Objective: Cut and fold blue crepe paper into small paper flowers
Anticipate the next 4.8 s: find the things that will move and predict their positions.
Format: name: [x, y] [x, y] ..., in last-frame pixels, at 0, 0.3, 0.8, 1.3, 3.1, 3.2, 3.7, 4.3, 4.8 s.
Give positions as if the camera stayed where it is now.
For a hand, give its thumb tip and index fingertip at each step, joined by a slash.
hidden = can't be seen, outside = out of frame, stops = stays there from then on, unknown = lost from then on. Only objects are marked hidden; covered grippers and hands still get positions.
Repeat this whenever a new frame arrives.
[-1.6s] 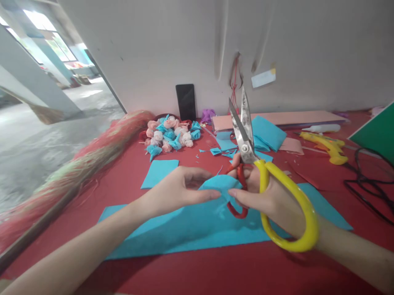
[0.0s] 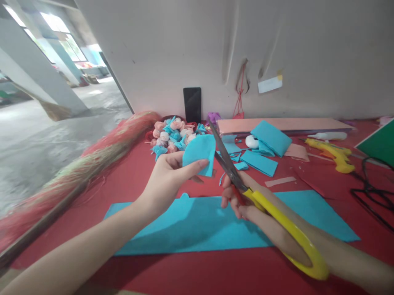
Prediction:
scissors with yellow and red handles: [243, 188] [240, 191] [240, 193] [242, 195] [243, 197] [243, 196] [244, 195] [240, 196] [237, 196]
left hand: [210, 161]/[206, 170] [212, 164]/[210, 172] [213, 162]/[208, 175] [215, 168]/[215, 176] [210, 168]/[204, 181] [210, 168]/[202, 181] [201, 160]/[190, 169] [200, 161]/[196, 171] [198, 166]/[185, 172]
right hand: [232, 205]/[223, 193] [228, 203]/[219, 194] [226, 199]/[221, 194] [229, 201]/[226, 208] [228, 200]/[221, 201] [229, 198]/[223, 203] [229, 199]/[230, 212] [226, 205]/[223, 206] [223, 200]/[230, 213]

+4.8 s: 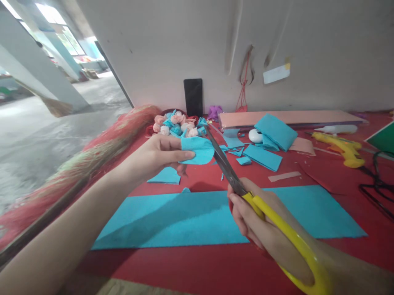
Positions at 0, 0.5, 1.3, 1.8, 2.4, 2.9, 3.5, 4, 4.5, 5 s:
scissors with yellow and red handles: [241, 191] [236, 196] [236, 194] [236, 195] [281, 158] [271, 160] [256, 183] [247, 187] stops
folded blue crepe paper petal stack: [197, 150] [191, 153] [195, 160] [196, 159] [215, 176] [227, 192] [186, 130] [196, 141] [203, 154] [203, 154]
left hand: [199, 159]/[185, 164] [193, 159]/[183, 165] [192, 167]/[181, 173] [196, 165]/[186, 170] [211, 179]/[212, 185] [228, 193]/[221, 202] [187, 136]/[178, 143] [194, 145]/[189, 152] [202, 159]/[195, 166] [201, 158]/[194, 164]
right hand: [226, 195]/[233, 209] [227, 206]/[220, 204] [227, 204]/[220, 202] [227, 205]/[223, 203] [241, 179]/[254, 162] [240, 188]/[246, 168] [243, 198]/[237, 186] [236, 198]/[231, 199] [233, 195]/[231, 199] [233, 196]/[232, 204]

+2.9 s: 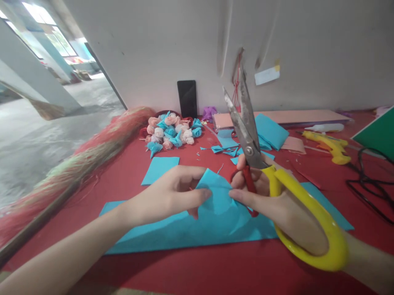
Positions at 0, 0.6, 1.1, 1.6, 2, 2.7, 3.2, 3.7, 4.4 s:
scissors with yellow and red handles: [257, 161] [244, 183] [236, 187] [235, 189] [236, 190] [235, 160] [251, 154] [272, 152] [267, 155]
folded blue crepe paper petal stack: [215, 193] [175, 133] [184, 144] [191, 157] [192, 156] [201, 152] [220, 182] [227, 179] [226, 188]
left hand: [216, 195]/[209, 203] [176, 139]/[166, 146] [183, 148]/[177, 155] [190, 162]/[183, 169] [190, 160]/[183, 167] [197, 158]/[195, 170] [200, 178]/[221, 174] [221, 182]/[227, 191] [206, 170]/[217, 159]
right hand: [228, 189]/[234, 169] [232, 199]/[226, 187] [226, 198]/[221, 199] [222, 196]/[221, 199] [221, 196]/[222, 205] [222, 176]/[224, 175] [230, 187]/[237, 173] [234, 182]/[242, 169] [233, 192]/[238, 167]

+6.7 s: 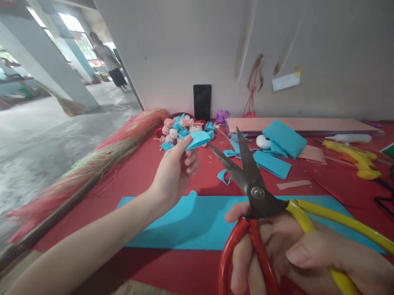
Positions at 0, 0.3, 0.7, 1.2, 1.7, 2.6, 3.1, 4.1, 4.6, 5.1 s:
scissors with yellow and red handles: [262, 202] [262, 203] [263, 203] [261, 204] [263, 209] [265, 213] [272, 207] [285, 196] [258, 199] [248, 203]
folded blue crepe paper petal stack: [198, 140] [199, 141] [201, 142] [204, 143] [224, 155] [228, 156] [232, 164] [224, 156] [225, 160] [228, 168]
left hand: [192, 138]/[188, 157] [192, 139]/[188, 158] [194, 139]/[190, 159] [198, 141]/[196, 167] [218, 155]/[217, 184] [224, 154]/[213, 182] [229, 162]/[220, 191] [225, 156]/[214, 181] [231, 164]/[212, 188] [239, 172]/[214, 195]
right hand: [277, 248]/[228, 217] [269, 209]/[228, 216] [291, 263]/[230, 216] [278, 253]/[226, 221] [251, 230]/[228, 229] [248, 220]/[242, 240] unknown

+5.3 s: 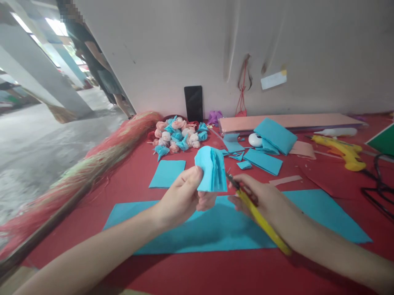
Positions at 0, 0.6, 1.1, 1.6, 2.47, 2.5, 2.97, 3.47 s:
scissors with yellow and red handles: [244, 197] [283, 168] [281, 167] [282, 168] [260, 172] [258, 172] [258, 173] [257, 179]
folded blue crepe paper petal stack: [211, 170] [242, 205] [242, 198] [242, 199] [241, 198] [240, 200] [237, 201] [238, 207]
left hand: [212, 169]/[197, 198] [233, 192]/[222, 235] [233, 188]/[218, 222] [234, 190]/[219, 224] [239, 198]/[233, 213] [240, 199]/[235, 209] [234, 194]/[226, 187] [245, 220]/[236, 225]
right hand: [231, 197]/[231, 194] [253, 221]/[247, 185] [254, 220]/[255, 190] [257, 211]/[253, 183] [243, 215]/[242, 183] [243, 217]/[242, 185] [244, 204]/[244, 182] [246, 201]/[243, 180]

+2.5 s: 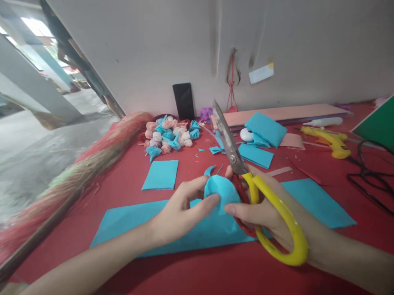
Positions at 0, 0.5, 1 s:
left hand: [221, 196]/[218, 207] [215, 192]/[207, 185] [230, 217]/[222, 222]
right hand: [224, 214]/[224, 181] [226, 201]/[226, 178] [228, 197]/[226, 176]

